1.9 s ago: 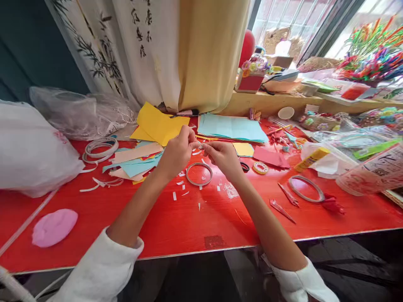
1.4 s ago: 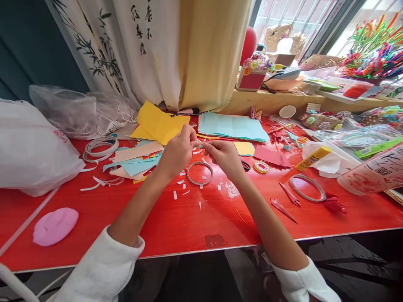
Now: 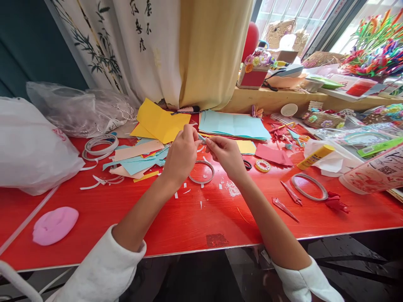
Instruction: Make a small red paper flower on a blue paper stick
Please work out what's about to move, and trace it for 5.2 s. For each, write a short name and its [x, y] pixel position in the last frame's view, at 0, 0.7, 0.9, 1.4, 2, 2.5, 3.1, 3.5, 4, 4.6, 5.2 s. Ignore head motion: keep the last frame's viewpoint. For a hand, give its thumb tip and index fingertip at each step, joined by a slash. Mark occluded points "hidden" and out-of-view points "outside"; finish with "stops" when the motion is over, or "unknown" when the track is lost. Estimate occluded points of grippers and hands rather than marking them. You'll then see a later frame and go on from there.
thin blue paper stick: [202, 139] [202, 128] [202, 133] [202, 133] [201, 133] [201, 133] [201, 133] [204, 129] [199, 136] [202, 134] [202, 134]
left hand: [199, 142]/[197, 140] [206, 137]/[200, 136] [204, 138]/[206, 139] [201, 138]/[203, 139] [204, 141]/[204, 142] [204, 141]/[205, 141] [202, 140]/[203, 142] [205, 135]/[205, 134] [208, 143]/[207, 145] [197, 134]/[197, 136] [203, 141]/[204, 141]
right hand: [206, 139]/[202, 146] [211, 135]/[209, 144] [208, 136]/[207, 147] [210, 135]/[206, 145] [208, 135]/[207, 146] [209, 135]/[207, 147] [209, 135]/[206, 145] [213, 132]/[210, 145] [209, 136]/[210, 151] [211, 135]/[211, 149] [211, 133]/[208, 148]

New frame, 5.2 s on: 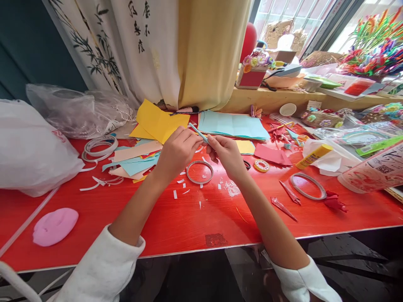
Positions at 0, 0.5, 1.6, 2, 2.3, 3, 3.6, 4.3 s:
thin blue paper stick: [200, 134] [199, 133] [195, 138] [191, 140] [194, 142] [202, 137] stops
right hand: [209, 134]/[207, 149] [210, 133]/[205, 147] [203, 143]/[203, 152] [203, 148]/[198, 145] [199, 151]/[194, 144] [204, 143]/[199, 144] stops

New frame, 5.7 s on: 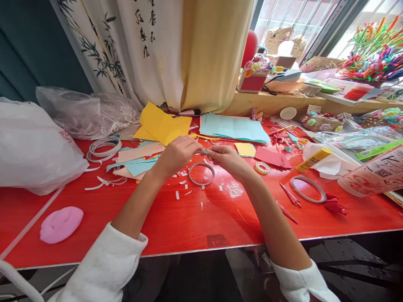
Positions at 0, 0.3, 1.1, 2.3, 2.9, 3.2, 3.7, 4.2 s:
thin blue paper stick: [203, 151] [204, 148] [202, 151] [207, 148] [208, 150] [209, 153] [204, 159] [206, 163]
left hand: [198, 150]/[202, 151] [200, 148]/[201, 149] [204, 148]/[199, 156] [205, 151]/[201, 151] [212, 154]/[209, 158] [207, 147]/[206, 149] [203, 141]/[198, 148] [206, 146]/[199, 152]
right hand: [205, 150]/[206, 159] [209, 146]/[207, 157] [208, 148]/[205, 152] [210, 145]/[208, 145] [208, 143]/[206, 146] [210, 142]/[206, 148] [199, 152]/[199, 157] [200, 155]/[200, 162]

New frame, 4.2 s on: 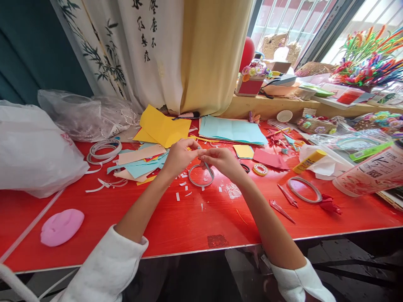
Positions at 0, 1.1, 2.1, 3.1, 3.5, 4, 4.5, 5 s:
thin blue paper stick: [207, 165] [329, 255] [262, 220] [262, 217] stops
rolled red paper petal: [281, 211] [297, 198] [257, 184] [257, 186] stops
left hand: [206, 149]/[200, 154] [278, 204]/[286, 187] [254, 182]/[251, 175] [255, 184]/[252, 182] [259, 188]/[256, 185] [258, 188]/[254, 186] [255, 185]/[251, 183] [256, 188]/[253, 186]
right hand: [200, 157]/[200, 163] [327, 244]/[314, 237] [261, 209]/[252, 209] [261, 205]/[253, 204] [259, 204]/[252, 204] [259, 204]/[252, 204] stops

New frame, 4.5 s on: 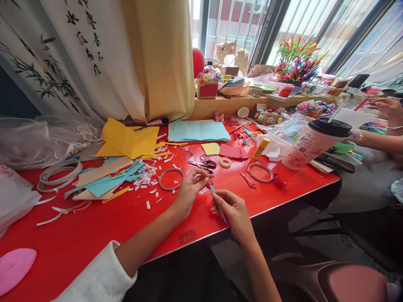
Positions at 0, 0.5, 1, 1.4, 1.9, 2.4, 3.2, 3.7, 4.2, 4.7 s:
thin blue paper stick: [219, 205] [218, 204] [218, 206] [222, 210] [209, 196] [206, 186] [213, 192] [205, 185] [210, 184] [198, 205]
rolled red paper petal: [205, 180] [205, 180] [207, 179] [213, 181] [197, 171] [191, 166] [192, 168] [179, 162] hidden hidden
rolled red paper petal: [248, 181] [248, 181] [248, 181] [248, 181] [248, 181] [233, 178] [199, 178] [195, 169] [201, 165] [207, 166]
left hand: [210, 179]/[207, 177] [211, 181]/[209, 180] [213, 182]/[210, 179] [206, 170]/[211, 169] [207, 175]/[203, 178] [201, 169]/[200, 171] [197, 174]/[196, 168] [190, 162]/[189, 156] [196, 170]/[199, 172] [197, 175]/[199, 169]
right hand: [215, 195]/[212, 196] [215, 195]/[211, 195] [215, 192]/[210, 189] [218, 192]/[215, 191] [241, 186]/[239, 181] [236, 178]/[230, 177] [202, 178]/[199, 183] [206, 172]/[200, 170] [206, 172]/[203, 166] [208, 172]/[207, 168]

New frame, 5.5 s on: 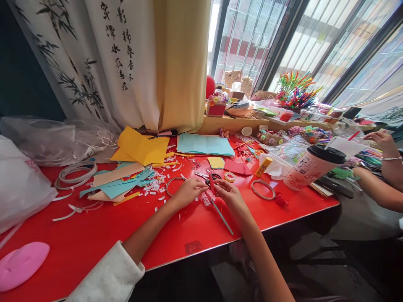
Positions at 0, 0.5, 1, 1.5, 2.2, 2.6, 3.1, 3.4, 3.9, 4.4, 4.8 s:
thin blue paper stick: [221, 216] [221, 216] [223, 212] [223, 210] [223, 211] [222, 212] [222, 214] [222, 212] [223, 205] [222, 206] [223, 208]
rolled red paper petal: [212, 183] [215, 184] [209, 191] [209, 190] [208, 190] [208, 190] [208, 192] [208, 190] [215, 185] [212, 187] [211, 188]
left hand: [208, 188]/[211, 188] [208, 188]/[207, 188] [205, 185]/[204, 184] [205, 184]/[204, 183] [205, 184]/[204, 184] [204, 184]/[204, 184] [207, 184]/[211, 181] [205, 179]/[211, 178] [203, 181]/[206, 179] stops
right hand: [216, 186]/[213, 182] [218, 186]/[215, 184] [213, 189]/[210, 192] [211, 189]/[210, 192] [212, 189]/[208, 190] [211, 190]/[209, 191] [210, 191]/[209, 192] [212, 190]/[210, 191] [217, 185]/[215, 186] [216, 187]/[213, 190] [215, 187]/[213, 190]

